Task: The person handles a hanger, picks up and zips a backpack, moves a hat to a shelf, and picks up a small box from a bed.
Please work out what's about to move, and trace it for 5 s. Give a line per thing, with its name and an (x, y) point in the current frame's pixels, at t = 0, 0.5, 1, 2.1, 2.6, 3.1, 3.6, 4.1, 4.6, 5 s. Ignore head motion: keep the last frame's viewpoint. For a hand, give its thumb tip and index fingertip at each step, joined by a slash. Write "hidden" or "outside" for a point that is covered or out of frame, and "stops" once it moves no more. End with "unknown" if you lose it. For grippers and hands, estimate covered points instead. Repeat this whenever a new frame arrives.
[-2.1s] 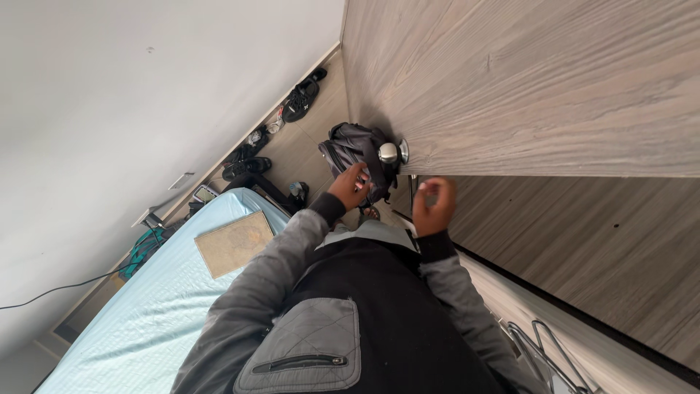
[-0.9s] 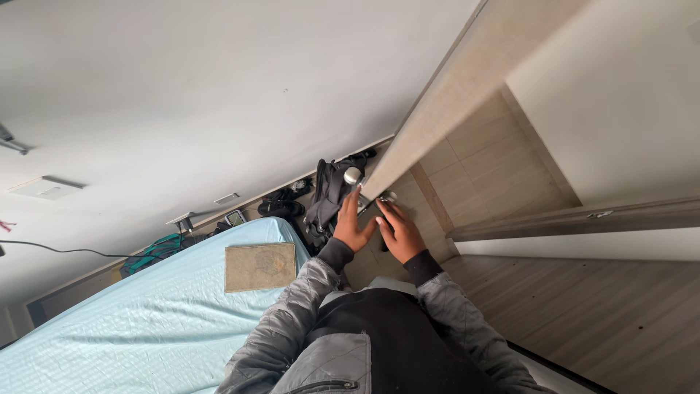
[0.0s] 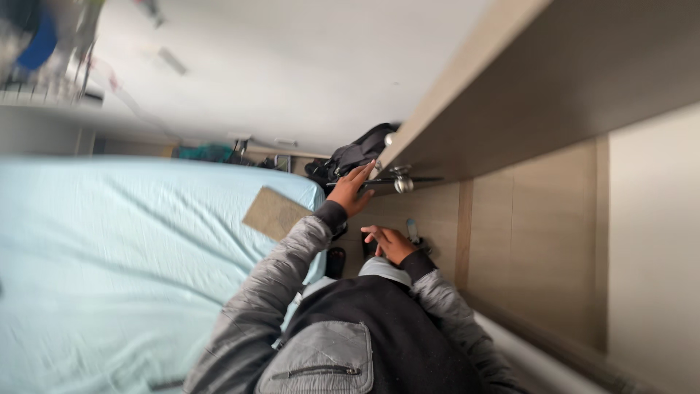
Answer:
wooden door with round knob: (536, 93) (440, 133) stops
left hand: (371, 193)/(373, 158) (308, 310)/(304, 305) (317, 334)/(315, 335) outside outside outside outside outside outside outside
right hand: (373, 230)/(364, 230) (364, 240)/(360, 242) (331, 255)/(334, 265) (270, 308)/(276, 310) (255, 316)/(262, 317) (237, 311)/(246, 311) (216, 363)/(189, 362) (146, 375)/(149, 367) outside/(77, 393) outside/(67, 393)

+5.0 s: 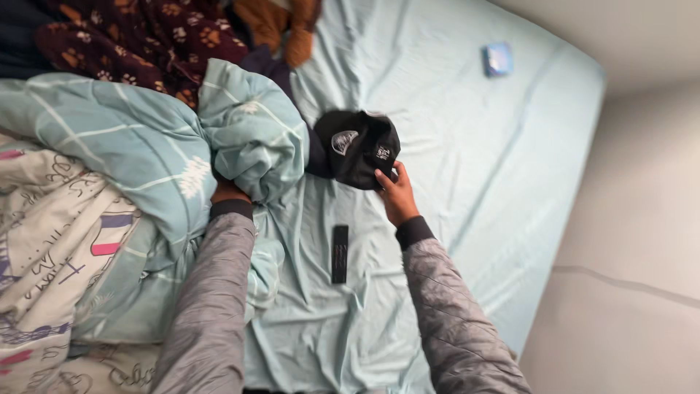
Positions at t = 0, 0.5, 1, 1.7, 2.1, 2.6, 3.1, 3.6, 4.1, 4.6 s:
black Raiders baseball cap: (359, 149) (438, 379) outside outside outside outside outside outside outside outside
left hand: (255, 197)/(229, 169) (364, 348)/(363, 326) outside outside outside outside outside outside outside outside
right hand: (378, 174)/(383, 164) outside/(461, 392) outside outside outside outside outside outside outside outside

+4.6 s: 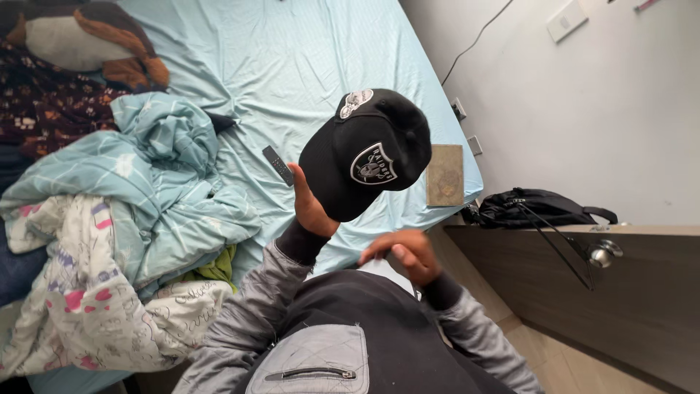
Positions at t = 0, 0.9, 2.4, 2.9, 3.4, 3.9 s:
black Raiders baseball cap: (366, 151) (352, 138) (399, 170) (385, 182) (377, 180) (391, 180)
left hand: (298, 163)/(346, 149) (315, 206)/(305, 160) (367, 221)/(374, 195) (371, 226)/(375, 206) (365, 228)/(369, 214) (361, 226)/(347, 170)
right hand: (390, 244)/(362, 246) (325, 247)/(323, 197) (407, 210)/(407, 184) (445, 194)/(415, 188) (393, 229)/(416, 189) (405, 224)/(413, 203)

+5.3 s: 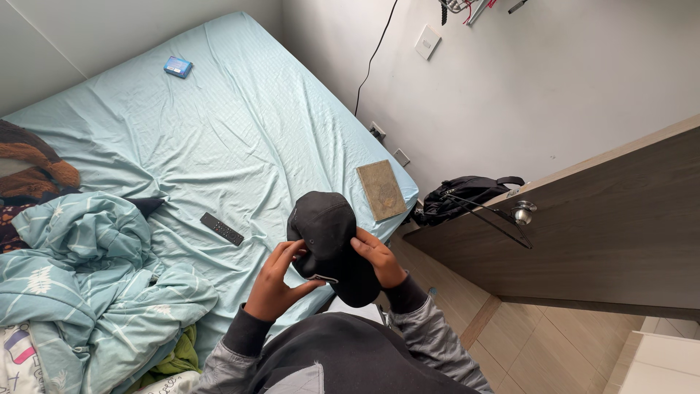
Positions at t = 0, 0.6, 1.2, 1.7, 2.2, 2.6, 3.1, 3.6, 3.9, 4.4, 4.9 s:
black Raiders baseball cap: (329, 243) (337, 247) (335, 251) (334, 255) (314, 238) (326, 239) (356, 256) (299, 243) (299, 221) (278, 215) (297, 229)
left hand: (322, 283)/(304, 237) (334, 288)/(310, 239) (334, 291)/(311, 248) (335, 291)/(305, 255) (320, 268)/(283, 246) (323, 275)/(299, 253) (258, 239)/(312, 237) (295, 248)/(309, 231) (316, 248)/(323, 218) (286, 239)/(299, 218) (307, 251)/(326, 231)
right hand: (356, 240)/(338, 227) (368, 247)/(337, 253) (371, 252)/(336, 257) (365, 251)/(335, 259) (337, 255)/(330, 230) (352, 234)/(350, 218) (366, 233)/(350, 229) (361, 228)/(353, 220) (312, 264)/(325, 214) (303, 278)/(303, 228) (323, 275)/(323, 236)

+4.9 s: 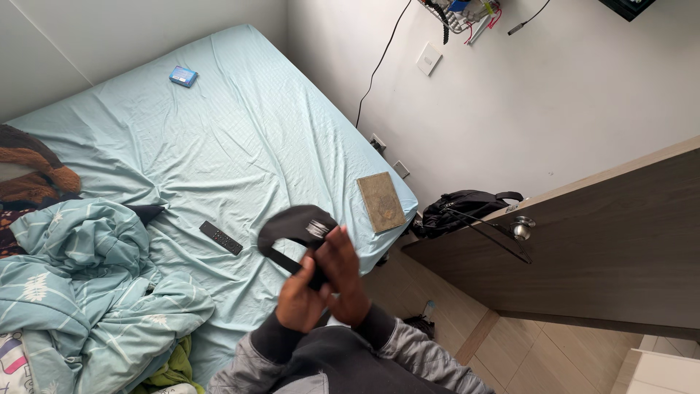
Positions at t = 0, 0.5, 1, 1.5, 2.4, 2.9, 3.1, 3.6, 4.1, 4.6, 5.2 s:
black Raiders baseball cap: (297, 239) (304, 236) (317, 245) (372, 200) (323, 216) (283, 220) (306, 219) (289, 229) (255, 235) (220, 258) (218, 288)
left hand: (307, 261)/(326, 241) (304, 260)/(314, 232) (307, 275)/(319, 250) (324, 267)/(298, 236) (318, 278)/(319, 275) (286, 263)/(291, 256) (293, 273)/(279, 247) (284, 261)/(290, 252) (270, 252)/(258, 244) (249, 281)/(229, 276) (247, 321)/(233, 302)
right hand: (323, 286)/(324, 246) (319, 292)/(355, 224) (341, 258)/(343, 246) (372, 247)/(374, 234) (322, 270)/(323, 239) (360, 229)/(365, 212) (349, 242)/(328, 227) (320, 215)/(317, 214) (296, 142)/(292, 120) (343, 243)/(348, 241) (230, 270)/(198, 247)

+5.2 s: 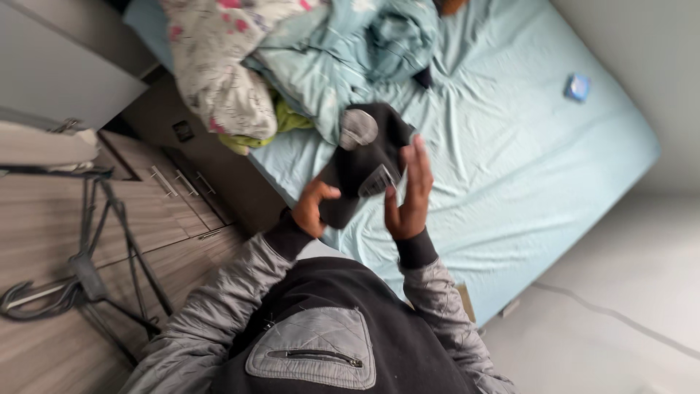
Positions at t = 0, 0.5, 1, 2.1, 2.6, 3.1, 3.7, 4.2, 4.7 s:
black Raiders baseball cap: (366, 159) (277, 152) (224, 95) (132, 144) (182, 189) (202, 227) (153, 215) (126, 124) (57, 82)
left hand: (335, 190)/(351, 173) (260, 162)/(293, 152) (225, 107)/(241, 101) (177, 163)/(162, 140) (214, 238)/(200, 208) (193, 299)/(189, 286) (161, 237)/(164, 222) (135, 131)/(141, 128) (56, 138)/(48, 122)
right hand: (396, 177)/(422, 145) (271, 181)/(255, 155) (211, 145)/(184, 110) (232, 159)/(194, 135) (258, 187)/(244, 169) (232, 234)/(236, 223) (165, 191)/(157, 182) (157, 151)/(122, 138) outside

